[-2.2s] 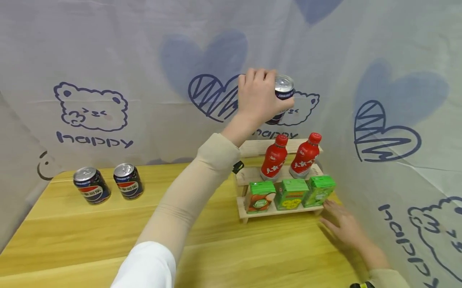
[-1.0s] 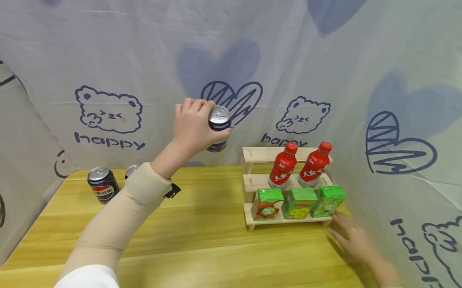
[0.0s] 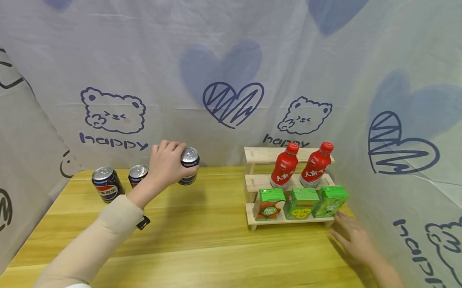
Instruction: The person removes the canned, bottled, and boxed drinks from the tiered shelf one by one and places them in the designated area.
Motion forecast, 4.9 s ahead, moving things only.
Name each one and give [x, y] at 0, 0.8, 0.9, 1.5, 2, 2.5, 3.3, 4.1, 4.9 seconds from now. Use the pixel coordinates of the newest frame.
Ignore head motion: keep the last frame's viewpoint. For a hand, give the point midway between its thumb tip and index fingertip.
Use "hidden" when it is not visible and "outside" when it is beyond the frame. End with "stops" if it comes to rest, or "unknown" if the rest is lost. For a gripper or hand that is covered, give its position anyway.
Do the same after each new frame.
dark Pepsi can: [188, 166] [178, 181] stops
left hand: [193, 157] [184, 171] [183, 172] [182, 173] [182, 171] [181, 171] [192, 159] [232, 152] [270, 156]

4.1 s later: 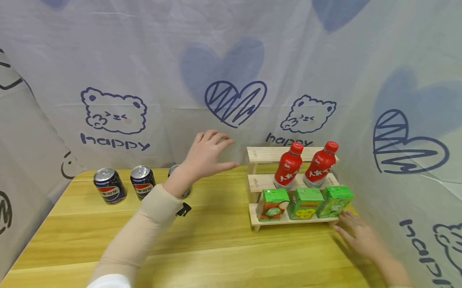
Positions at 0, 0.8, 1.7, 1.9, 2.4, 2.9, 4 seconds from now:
red drink bottle: [289, 166] [289, 166] [290, 166] [289, 166] [290, 166] [290, 166] [264, 160]
left hand: [235, 152] [273, 156] [289, 162] [288, 162] [289, 162] [288, 163] [264, 157]

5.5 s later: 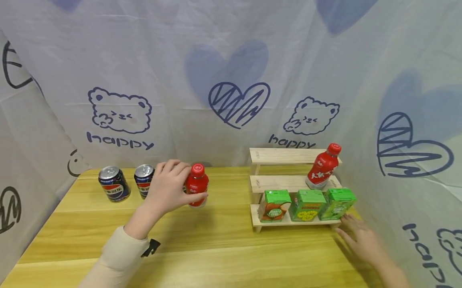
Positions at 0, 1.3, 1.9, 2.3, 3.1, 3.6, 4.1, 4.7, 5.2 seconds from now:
red drink bottle: [197, 186] [133, 201] [117, 205] [109, 206] stops
left hand: [199, 181] [139, 194] [124, 200] [117, 200] [116, 197] [113, 197] [114, 195] [108, 191] [111, 183]

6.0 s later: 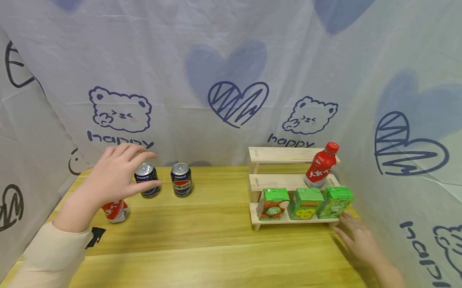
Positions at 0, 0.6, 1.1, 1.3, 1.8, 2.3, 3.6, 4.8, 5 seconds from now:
red drink bottle: [321, 166] [321, 166] [321, 166] [321, 166] [321, 166] [321, 166] [323, 164] [315, 162] [311, 158]
left hand: [159, 170] [207, 163] [240, 159] [252, 156] [281, 156] [308, 152] [320, 160] [313, 158] [309, 154]

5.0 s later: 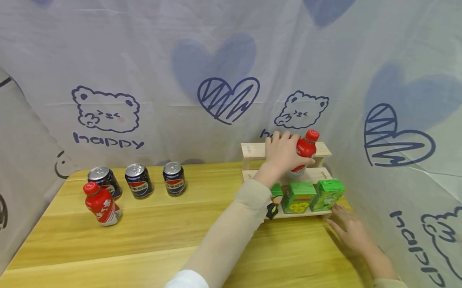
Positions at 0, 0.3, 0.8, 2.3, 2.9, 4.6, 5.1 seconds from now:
red drink bottle: [303, 153] [296, 148] [279, 148] [188, 174] [167, 188] [153, 198] [152, 198]
left hand: [301, 150] [294, 146] [279, 146] [190, 170] [169, 184] [155, 193] [154, 191]

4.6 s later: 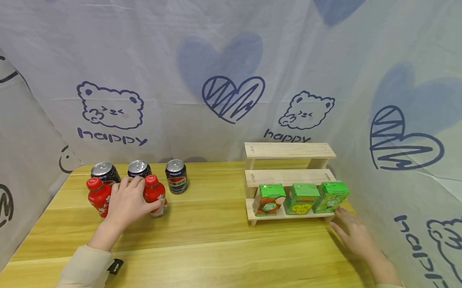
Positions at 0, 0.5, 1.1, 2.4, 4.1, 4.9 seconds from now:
left hand: [157, 190] [156, 188] [154, 186] [223, 171] [263, 193] [266, 196]

